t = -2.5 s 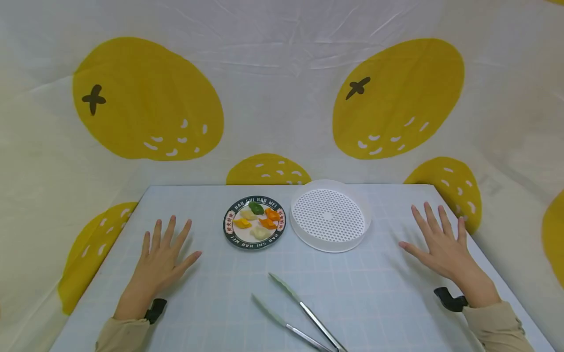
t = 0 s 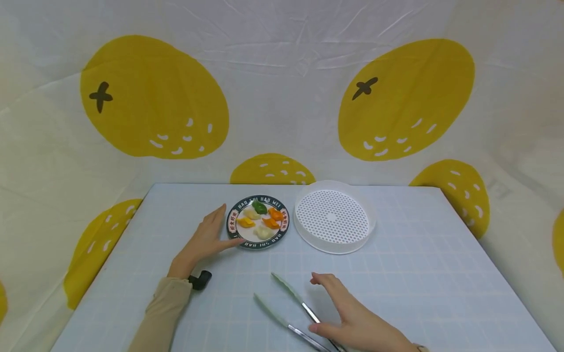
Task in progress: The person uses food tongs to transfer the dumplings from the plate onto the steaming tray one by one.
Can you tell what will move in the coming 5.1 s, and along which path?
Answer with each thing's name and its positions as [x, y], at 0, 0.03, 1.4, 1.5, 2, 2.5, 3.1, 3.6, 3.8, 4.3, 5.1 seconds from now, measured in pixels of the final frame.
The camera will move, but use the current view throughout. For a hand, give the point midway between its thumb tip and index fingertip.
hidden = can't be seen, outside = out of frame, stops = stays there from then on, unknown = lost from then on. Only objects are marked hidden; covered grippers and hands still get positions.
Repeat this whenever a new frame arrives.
metal tongs with green tips: [306, 321] [306, 321] [303, 320] [303, 320] [305, 303] [308, 264] [302, 237] [300, 239] [298, 240] stops
right hand: [308, 302] [307, 304] [303, 326] [303, 324] [303, 307] [303, 267] [299, 241] [292, 241] [292, 243] stops

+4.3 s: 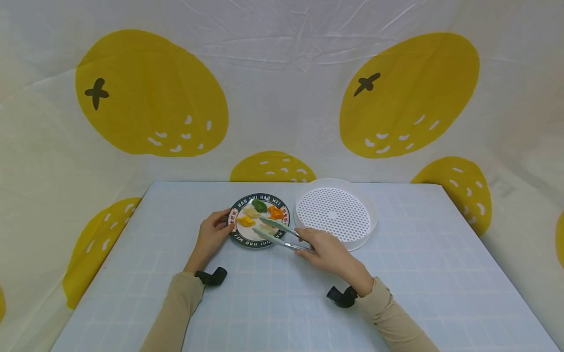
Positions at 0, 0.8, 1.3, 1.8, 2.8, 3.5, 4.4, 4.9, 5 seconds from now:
metal tongs with green tips: [299, 242] [298, 244] [298, 243] [298, 242] [297, 243] [298, 234] [325, 215] [346, 207] [349, 207]
pale cream dumpling: [264, 230] [265, 230] [264, 230] [264, 229] [264, 229] [265, 219] [295, 194] [315, 184] [319, 184]
right hand: [293, 245] [293, 246] [293, 246] [294, 245] [291, 246] [294, 237] [322, 217] [342, 210] [344, 210]

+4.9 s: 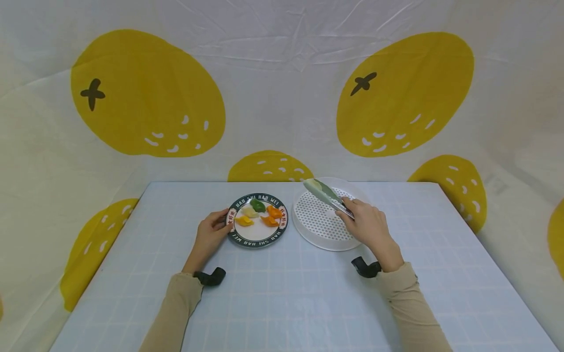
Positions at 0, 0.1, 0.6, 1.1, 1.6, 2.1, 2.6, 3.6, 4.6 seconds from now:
metal tongs with green tips: [344, 206] [346, 206] [354, 209] [357, 211] [357, 211] [356, 210] [356, 210] [338, 205] [302, 222]
pale cream dumpling: [313, 184] [316, 184] [328, 189] [332, 195] [334, 195] [334, 195] [334, 196] hidden [333, 196]
right hand: [339, 209] [342, 209] [353, 212] [356, 214] [357, 214] [355, 212] [356, 216] [332, 209] [299, 227]

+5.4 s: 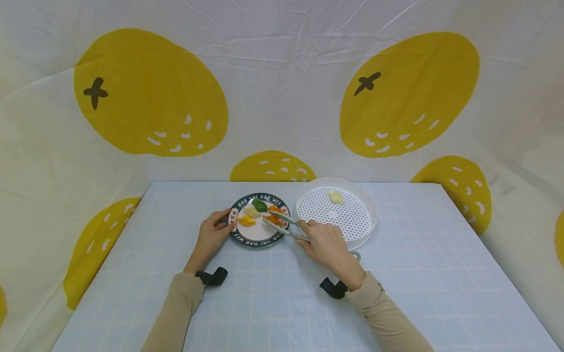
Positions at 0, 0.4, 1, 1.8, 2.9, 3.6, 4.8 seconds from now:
metal tongs with green tips: [301, 232] [299, 231] [299, 232] [300, 230] [344, 212] [353, 217] [353, 217]
orange dumpling: [273, 220] [273, 220] [271, 222] [270, 219] [312, 194] [324, 204] [324, 206]
right hand: [297, 235] [296, 236] [296, 237] [297, 235] [342, 215] [351, 221] [354, 221]

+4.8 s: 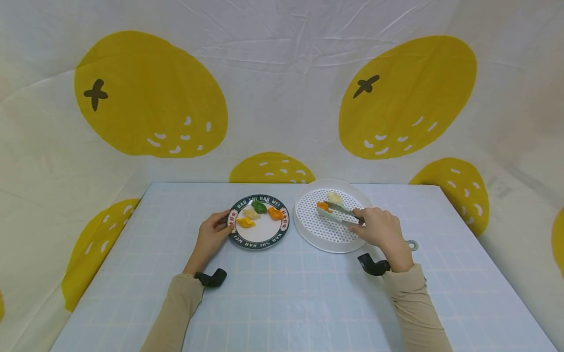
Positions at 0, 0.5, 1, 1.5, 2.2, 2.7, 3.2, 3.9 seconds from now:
metal tongs with green tips: [352, 218] [350, 216] [332, 215] [312, 225] [298, 223] [300, 222] [313, 218] [344, 223]
orange dumpling: [275, 213] [275, 213] [275, 213] [275, 213] [275, 213] [275, 213] [283, 205] [313, 209]
right hand: [353, 222] [348, 218] [328, 218] [307, 228] [298, 230] [299, 229] [308, 222] [342, 228]

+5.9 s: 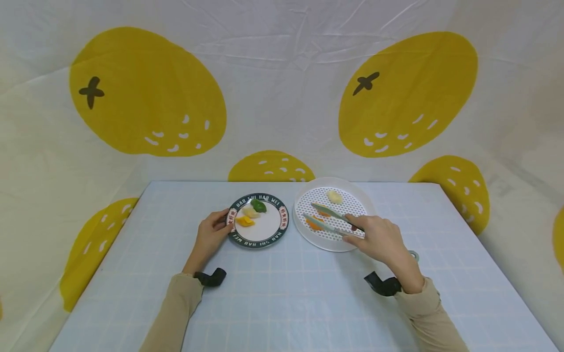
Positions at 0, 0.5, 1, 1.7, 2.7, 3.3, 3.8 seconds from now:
metal tongs with green tips: [346, 228] [319, 211] [294, 207] [285, 210] [285, 210] [288, 206] [306, 201]
green dumpling: [258, 205] [258, 205] [258, 205] [259, 202] [261, 202] [262, 195] [280, 187]
right hand: [345, 230] [313, 213] [286, 210] [278, 217] [279, 218] [283, 211] [301, 203]

